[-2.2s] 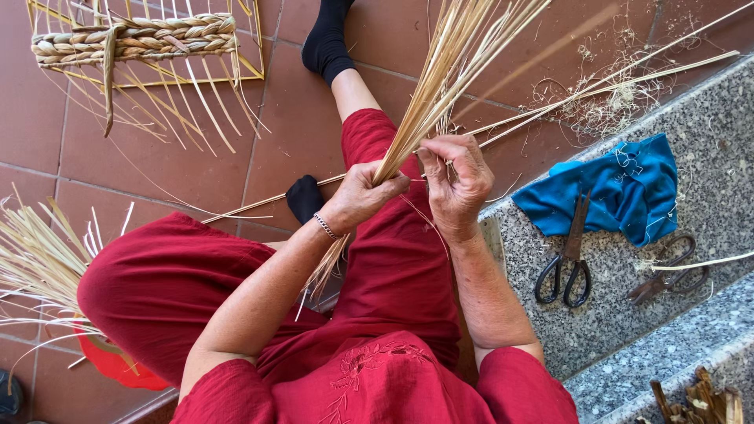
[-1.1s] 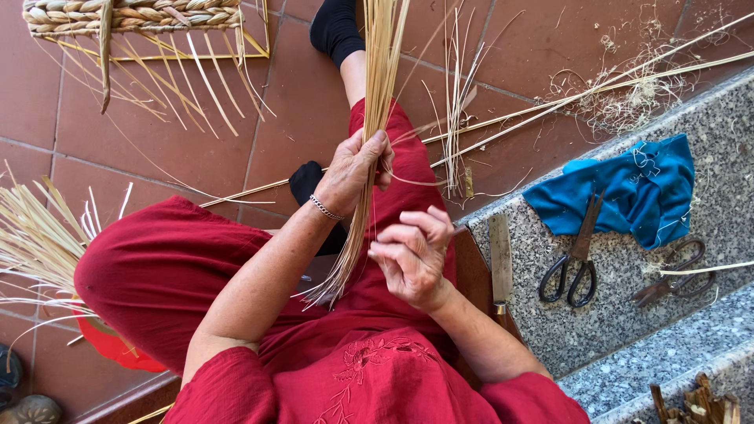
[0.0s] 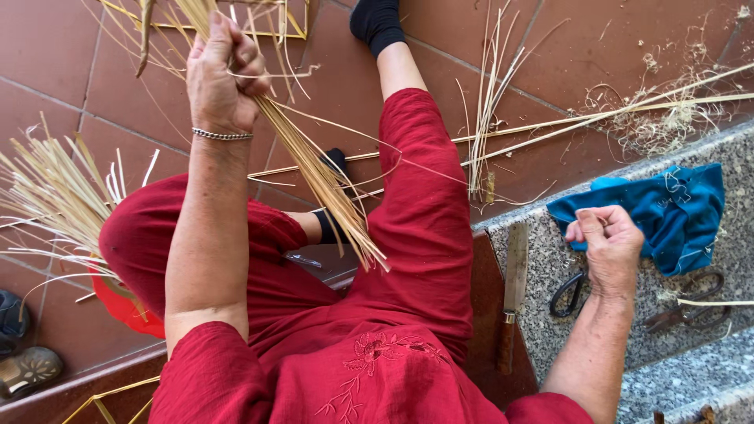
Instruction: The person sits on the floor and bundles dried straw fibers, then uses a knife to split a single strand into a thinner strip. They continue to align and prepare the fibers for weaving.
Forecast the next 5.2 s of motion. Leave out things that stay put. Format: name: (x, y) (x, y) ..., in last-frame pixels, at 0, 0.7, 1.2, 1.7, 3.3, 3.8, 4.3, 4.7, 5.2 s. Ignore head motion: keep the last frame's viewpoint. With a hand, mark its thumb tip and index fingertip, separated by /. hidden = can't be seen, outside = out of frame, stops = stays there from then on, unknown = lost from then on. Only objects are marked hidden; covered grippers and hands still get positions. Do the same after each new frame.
bundle of thin straw fibers: (257, 100) (253, 95) (236, 93) (221, 93) (268, 113) (274, 113) (280, 113) (285, 113) (285, 118)
left hand: (215, 16)/(233, 38) (198, 13)/(220, 34) (175, 33)/(195, 44) (168, 36)/(183, 46) (228, 38)/(240, 50) unknown
right hand: (583, 209)/(585, 215) (451, 184)/(450, 155) (466, 187)/(453, 188) (607, 209)/(598, 196) (358, 172)/(353, 166) (345, 183)/(349, 177) (332, 188)/(316, 175) (338, 185)/(344, 184) (352, 179)/(352, 181)

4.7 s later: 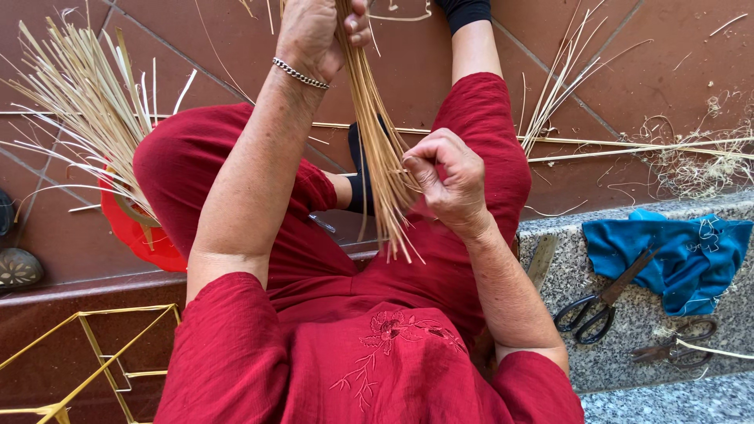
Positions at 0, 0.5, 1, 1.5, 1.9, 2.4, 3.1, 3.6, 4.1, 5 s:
bundle of thin straw fibers: (358, 65) (356, 71) (325, 52) (356, 54) (360, 62) (386, 47) (396, 47) (404, 52) (391, 50) (393, 46)
left hand: outside outside/(333, 1) outside outside outside/(378, 3) (402, 17)/(405, 41) (412, 25)/(415, 50) (422, 34)/(426, 47) (417, 27)/(423, 35) (420, 48)/(416, 55)
right hand: (405, 155)/(412, 156) (428, 152)/(427, 155) (543, 163)/(541, 160) (392, 134)/(403, 82) (420, 107)/(417, 103) outside (621, 59)/(691, 3) (438, 102)/(442, 53) (455, 112)/(423, 111) (519, 93)/(515, 66)

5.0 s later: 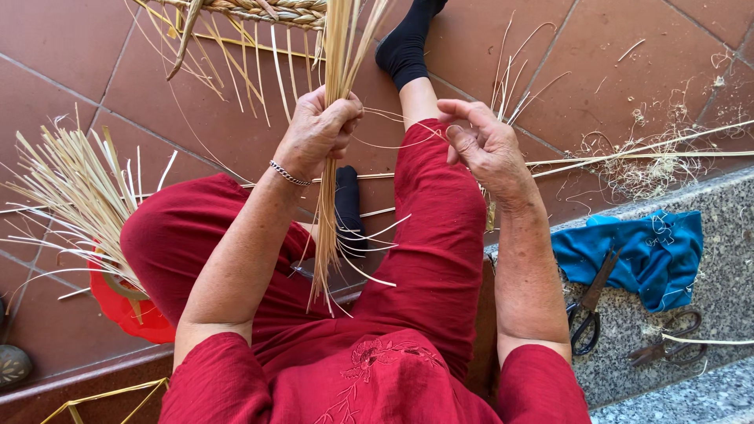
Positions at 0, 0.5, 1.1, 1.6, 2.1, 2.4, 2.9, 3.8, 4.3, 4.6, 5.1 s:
bundle of thin straw fibers: (335, 106) (325, 101) (328, 111) (362, 118) (365, 115) (380, 117) (458, 119) (458, 128) (482, 139) (511, 141) (487, 142)
left hand: (358, 105)/(355, 110) (344, 99)/(344, 101) (363, 110)/(361, 110) (393, 130)/(391, 127) (395, 129)/(392, 128) (408, 127)/(406, 125) (443, 126)/(447, 138) (448, 128)/(449, 134) (459, 145)/(466, 151) (471, 160)/(475, 166) (464, 146)/(474, 154)
right hand: (449, 129)/(441, 107) (448, 134)/(445, 143) (478, 141)/(477, 136) (442, 146)/(461, 119) (426, 165)/(419, 158) (453, 163)/(445, 159) (475, 120)/(468, 115) (476, 162)/(480, 141) (472, 151)/(471, 143) (473, 137)/(473, 130) (486, 155)/(480, 130)

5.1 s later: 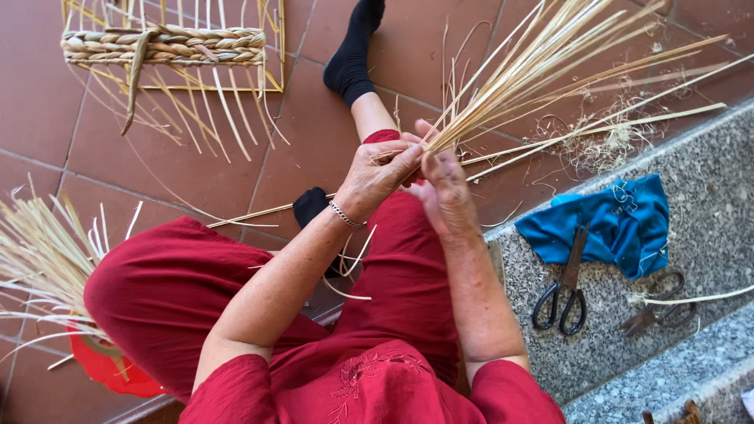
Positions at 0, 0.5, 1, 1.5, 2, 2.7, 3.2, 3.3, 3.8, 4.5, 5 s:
bundle of thin straw fibers: (434, 144) (438, 149) (419, 152) (427, 156) (404, 157) (388, 161) (384, 156) (390, 153) (382, 147) (382, 155) (390, 152)
left hand: (413, 151)/(425, 157) (409, 153)/(413, 152) (396, 146)/(399, 152) (363, 142)/(353, 115) (373, 162)/(375, 154) (362, 157)/(355, 155) (362, 155)/(355, 153) (364, 164)/(359, 160) (351, 154)/(345, 154) (354, 163)/(356, 157) (371, 157)/(359, 157)
right hand: (433, 157)/(426, 134) (425, 150)/(418, 145) (418, 155)/(408, 151) (416, 156)/(413, 149) (389, 163)/(386, 150) (377, 166)/(372, 150) (369, 169)/(365, 157) (371, 168)/(367, 154) (369, 170)/(366, 146) (378, 161)/(368, 136) (389, 164)/(377, 144)

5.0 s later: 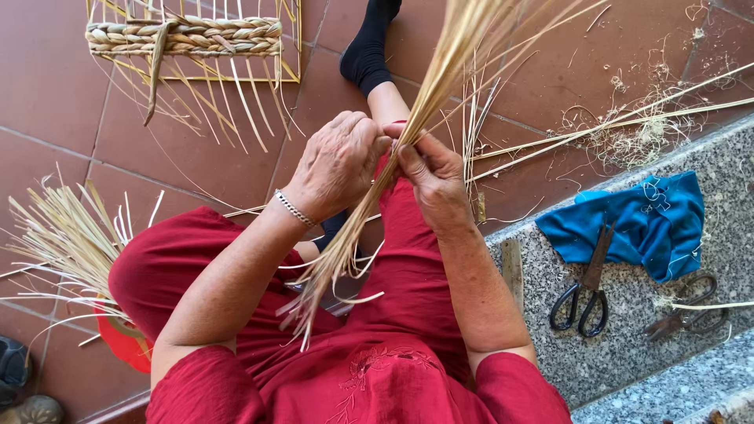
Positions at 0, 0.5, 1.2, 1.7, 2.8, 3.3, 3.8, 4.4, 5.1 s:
bundle of thin straw fibers: (406, 139) (438, 131) (398, 159) (142, 14) (202, 103) stops
long pale cane strand: (715, 306) (715, 306) (715, 306) (712, 304) (304, 135) (322, 176) (359, 156) (346, 194) (300, 217)
broad knife with wooden handle: (512, 277) (512, 277) (512, 277) (512, 277) (512, 277) (512, 277) (512, 277) (514, 279) (560, 259)
left hand: (387, 144)/(374, 144) (375, 256)/(393, 220) (386, 237)/(394, 234) (138, 49)/(144, 58) (345, 203)/(348, 178) (352, 195)/(357, 186) (363, 196)/(359, 176) (389, 229)/(387, 217) (392, 235)/(395, 228)
right hand: (405, 151)/(394, 131) (482, 115)/(464, 98) (673, 234)/(664, 228) (687, 254)/(672, 268) (350, 212)/(355, 211) (363, 239)/(358, 241) (418, 261)/(412, 259) (509, 305)/(534, 287) (480, 296)/(472, 268)

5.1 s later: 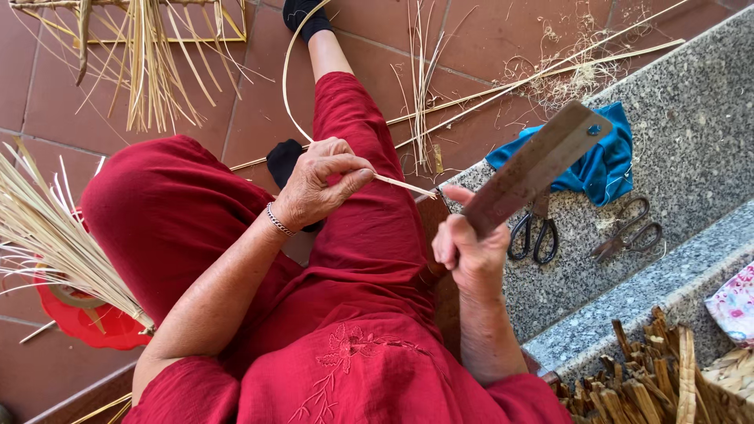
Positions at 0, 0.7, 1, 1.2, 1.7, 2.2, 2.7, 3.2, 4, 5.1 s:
long pale cane strand: (290, 112) (239, 124) (242, 126) (249, 125) (259, 121) (269, 124) (271, 124) (255, 128) (265, 135) (254, 133)
broad knife with wooden handle: (524, 177) (432, 185) (417, 218) (417, 229) (412, 244) (411, 274) (399, 265) (456, 272) (437, 242) (410, 225)
left hand: (369, 176)/(370, 170) (380, 218)/(381, 201) (375, 225)/(378, 209) (377, 227)/(380, 213) (377, 242)/(381, 225) (380, 250)/(386, 233) (384, 249)/(391, 236) (375, 236)/(377, 224) (377, 247)/(383, 225) (368, 224)/(366, 204)
right hand: (458, 217)/(448, 195) (450, 220)/(398, 197) (437, 252)/(396, 221) (441, 257)/(397, 234) (442, 268)/(400, 246) (432, 277)/(406, 243) (424, 270)/(410, 241) (442, 287)/(388, 225) (423, 276)/(404, 214) (408, 258)/(385, 211)

